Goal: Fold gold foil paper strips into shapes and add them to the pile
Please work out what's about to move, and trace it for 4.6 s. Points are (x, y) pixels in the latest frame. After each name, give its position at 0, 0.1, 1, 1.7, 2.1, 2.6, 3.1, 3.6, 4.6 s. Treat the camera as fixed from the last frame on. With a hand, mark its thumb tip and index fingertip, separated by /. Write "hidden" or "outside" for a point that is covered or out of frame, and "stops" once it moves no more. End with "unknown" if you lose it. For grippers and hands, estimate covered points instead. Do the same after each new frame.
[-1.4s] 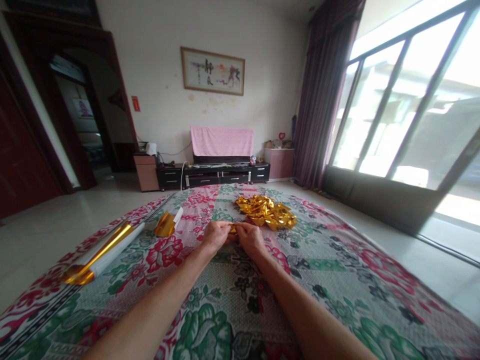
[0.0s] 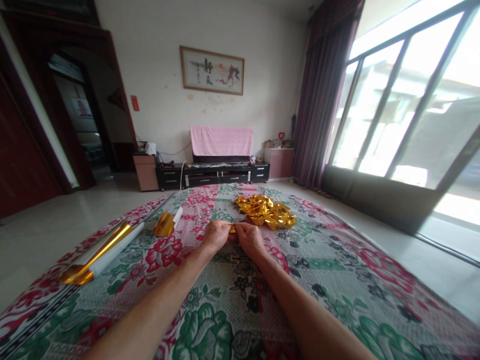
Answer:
small folded gold foil piece: (232, 230) (232, 230) (232, 230) (232, 229) (232, 229) (233, 229) (232, 228) (231, 227) (264, 219)
right hand: (238, 226)/(232, 229) (237, 226)/(232, 230) (238, 226)/(231, 226) (239, 226)/(232, 231) (238, 226)/(231, 229) (239, 225)/(233, 230) (240, 224)/(235, 221) (239, 229)/(233, 226) (268, 224)/(263, 224)

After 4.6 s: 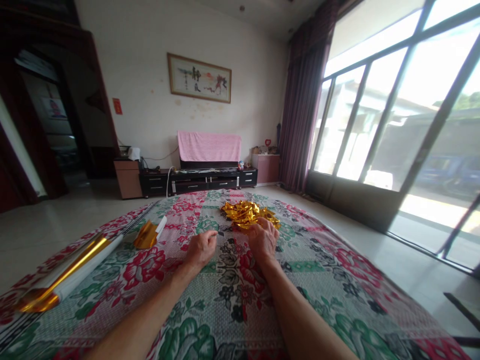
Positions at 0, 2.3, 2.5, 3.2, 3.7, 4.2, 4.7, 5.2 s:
stack of curled gold foil sheets: (149, 235) (175, 233) (178, 242) (157, 241) (137, 237) stops
left hand: (214, 237)/(218, 233) (172, 230)/(175, 221) (183, 234)/(187, 225) (164, 232)/(172, 232) (174, 222)/(182, 218) (195, 233)/(198, 233) (196, 231)/(197, 230) (199, 233)/(202, 228)

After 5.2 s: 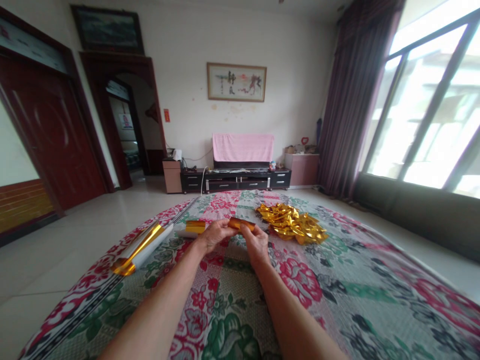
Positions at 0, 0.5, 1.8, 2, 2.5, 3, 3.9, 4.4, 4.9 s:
single gold foil sheet with white back: (238, 226) (237, 229) (237, 229) (237, 229) (238, 230) (239, 230) (239, 230) (242, 243) (242, 244)
left hand: (239, 232)/(241, 228) (237, 224)/(239, 216) (236, 221)/(235, 224) (235, 221)/(233, 225) (235, 221)/(235, 226) (235, 222)/(235, 227) (234, 223)/(233, 230) (232, 235)/(233, 240) (233, 235)/(235, 238)
right hand: (243, 225)/(240, 225) (242, 226)/(249, 216) (247, 223)/(244, 223) (247, 223)/(244, 223) (249, 222)/(246, 222) (250, 222)/(247, 223) (251, 224)/(247, 225) (252, 237)/(250, 239) (252, 237)/(251, 240)

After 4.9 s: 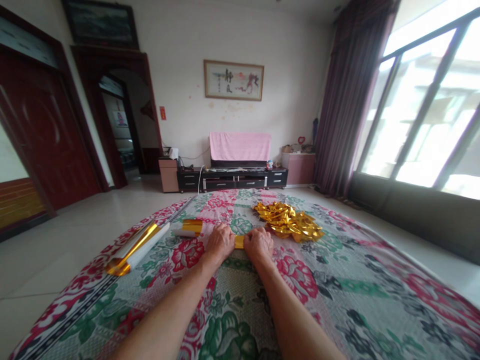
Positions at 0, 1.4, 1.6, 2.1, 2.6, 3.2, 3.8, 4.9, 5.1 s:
left hand: (230, 234)/(232, 237) (235, 244)/(234, 240) (234, 245)/(234, 240) (225, 246)/(234, 244) (234, 241)/(235, 242) (229, 245)/(234, 241) (231, 241)/(232, 228) stops
right hand: (249, 235)/(248, 238) (243, 245)/(244, 243) (245, 245)/(245, 243) (250, 244)/(243, 241) (250, 244)/(244, 241) (250, 245)/(244, 243) (251, 247)/(245, 235) (252, 243)/(244, 232) (255, 242)/(245, 227)

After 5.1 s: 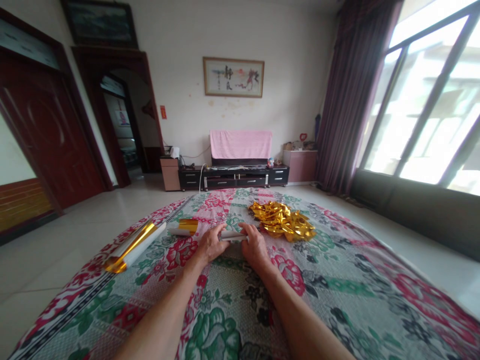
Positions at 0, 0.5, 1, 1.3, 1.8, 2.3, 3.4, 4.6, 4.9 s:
single gold foil sheet with white back: (233, 236) (233, 239) (233, 246) (233, 245) (234, 244) (234, 244) (234, 235) (234, 242) (234, 243)
left hand: (226, 241)/(228, 226) (227, 241)/(232, 240) (229, 252)/(230, 253) (227, 245)/(228, 252) (226, 241)/(229, 245) (227, 241)/(230, 242) (226, 237)/(230, 235) (227, 241)/(230, 241) (226, 242)/(229, 240)
right hand: (247, 241)/(238, 226) (243, 242)/(237, 238) (243, 252)/(238, 253) (242, 245)/(237, 247) (241, 241)/(237, 241) (243, 241)/(241, 243) (242, 234)/(240, 228) (245, 238)/(241, 240) (244, 238)/(241, 242)

